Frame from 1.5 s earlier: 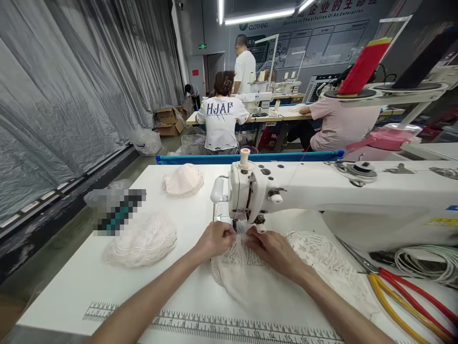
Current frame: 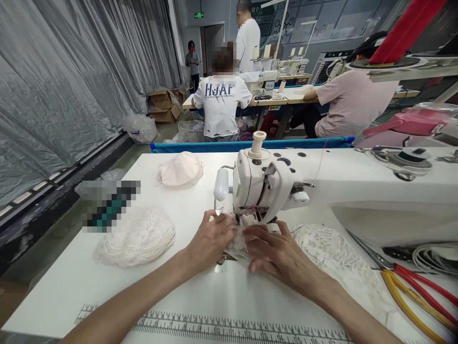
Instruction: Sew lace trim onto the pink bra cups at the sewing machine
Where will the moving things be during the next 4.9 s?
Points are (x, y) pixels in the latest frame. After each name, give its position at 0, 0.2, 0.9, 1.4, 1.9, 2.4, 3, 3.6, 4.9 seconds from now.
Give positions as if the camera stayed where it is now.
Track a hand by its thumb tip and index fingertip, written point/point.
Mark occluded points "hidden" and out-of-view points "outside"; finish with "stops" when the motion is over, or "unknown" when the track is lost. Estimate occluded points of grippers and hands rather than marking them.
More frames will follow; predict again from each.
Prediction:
pale pink lace and mesh bra cup piece: (241, 239) (243, 230) (240, 232) (239, 231) (244, 233) (244, 234) (243, 232) (243, 231) (237, 215)
left hand: (234, 235)/(237, 235) (243, 267)/(238, 257) (231, 247)/(233, 246) (226, 241)/(230, 250) (235, 246)/(234, 256) (235, 250)/(240, 253) (235, 253)/(241, 254) (232, 254)/(239, 257) (236, 232)/(239, 234)
right hand: (247, 262)/(247, 247) (244, 269)/(245, 255) (246, 252)/(243, 248) (246, 254)/(242, 251) (256, 254)/(250, 259) (255, 259)/(249, 265) (255, 261)/(248, 268) (252, 266)/(247, 272) (244, 260)/(243, 230)

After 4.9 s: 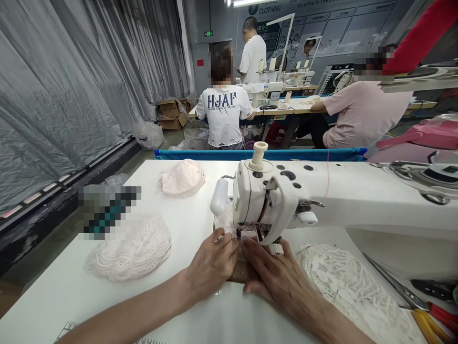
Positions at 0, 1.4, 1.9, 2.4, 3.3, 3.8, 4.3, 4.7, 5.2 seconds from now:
pale pink lace and mesh bra cup piece: (236, 229) (205, 272) (195, 316) (197, 303) (208, 295) (218, 255) (212, 232) (210, 229) (210, 227)
left hand: (235, 250)/(238, 252) (189, 321)/(201, 321) (230, 273)/(245, 256) (218, 252)/(226, 246) (216, 238)/(227, 230) unknown
right hand: (243, 284)/(242, 248) (249, 280)/(239, 281) (251, 298)/(237, 295) (250, 283)/(240, 286) (249, 277)/(240, 280) (243, 280)/(240, 266) (243, 280)/(239, 254) (244, 282)/(240, 267) (244, 282)/(240, 263)

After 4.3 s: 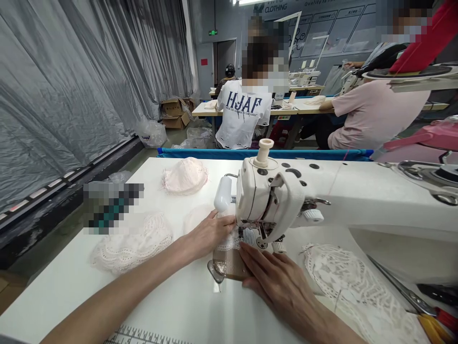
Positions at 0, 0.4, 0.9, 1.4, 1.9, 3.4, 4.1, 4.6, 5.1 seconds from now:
pale pink lace and mesh bra cup piece: (215, 229) (212, 226) (213, 224) (211, 217) (212, 238) hidden outside outside outside
left hand: (228, 228)/(225, 240) (233, 254)/(242, 255) (234, 253)/(240, 257) (231, 242)/(239, 239) (223, 278)/(224, 263) unknown
right hand: (245, 277)/(241, 252) (246, 279)/(242, 265) (247, 280)/(242, 261) (246, 274)/(241, 256) (245, 279)/(238, 268) unknown

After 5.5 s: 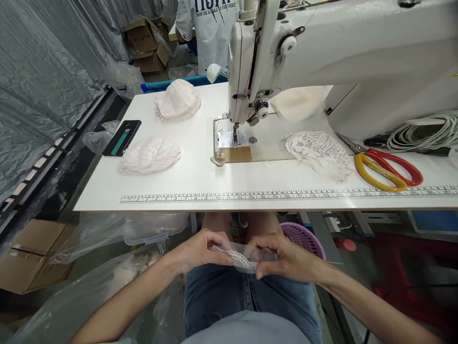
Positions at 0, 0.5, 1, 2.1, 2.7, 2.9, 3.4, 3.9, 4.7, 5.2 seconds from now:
pale pink lace and mesh bra cup piece: (242, 259) (236, 258) (241, 252) (239, 253) (236, 260) (233, 260) (236, 259) (244, 252) (266, 172) (262, 170)
left hand: (236, 263)/(234, 261) (238, 259)/(238, 250) (232, 250)/(235, 244) (226, 251)/(225, 254) (236, 264)/(235, 260) (232, 263)/(231, 259) (228, 265)/(226, 260) (232, 253)/(234, 251) (241, 167)/(245, 171) (236, 167)/(248, 165)
right hand: (251, 274)/(247, 265) (252, 266)/(251, 264) (247, 256)/(250, 261) (246, 256)/(254, 261) (243, 266)/(246, 269) (247, 270)/(245, 268) (252, 271)/(249, 271) (257, 245)/(256, 254) (257, 146)/(251, 148) (254, 147)/(251, 155)

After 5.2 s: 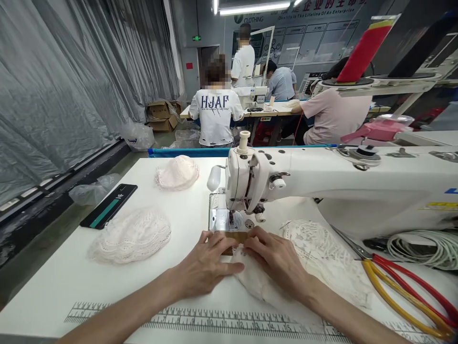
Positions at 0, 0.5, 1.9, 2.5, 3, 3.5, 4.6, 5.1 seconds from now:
pale pink lace and mesh bra cup piece: (261, 277) (256, 277) (254, 269) (243, 232) (240, 231) (240, 225) (241, 220) (241, 221)
left hand: (230, 267)/(245, 266) (226, 265)/(243, 264) (227, 262)/(243, 261) (225, 231)/(237, 227) (224, 232)/(234, 226) (226, 233)/(230, 236) (225, 228)/(235, 224) (224, 227)/(234, 226)
right hand: (251, 241)/(248, 248) (252, 250)/(249, 258) (248, 249)/(243, 247) (249, 219)/(237, 218) (242, 240)/(236, 229) (245, 245)/(238, 250) (237, 251)/(236, 233) (240, 254)/(237, 239)

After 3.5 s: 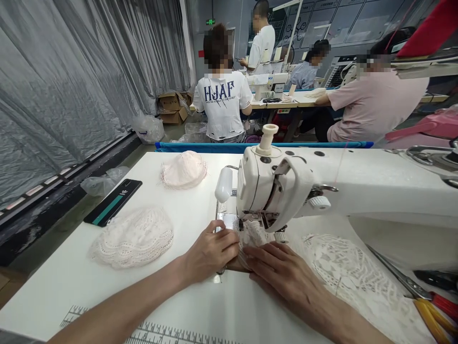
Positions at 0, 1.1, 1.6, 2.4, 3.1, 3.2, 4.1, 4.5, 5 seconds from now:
pale pink lace and mesh bra cup piece: (252, 237) (253, 231) (253, 233) (254, 230) outside outside outside outside outside
left hand: (234, 245)/(239, 249) (233, 238)/(245, 235) (232, 238)/(244, 238) (223, 233)/(241, 226) outside outside outside outside outside
right hand: (257, 264)/(248, 268) (247, 271)/(246, 246) (251, 278)/(248, 254) (250, 238)/(251, 230) unknown

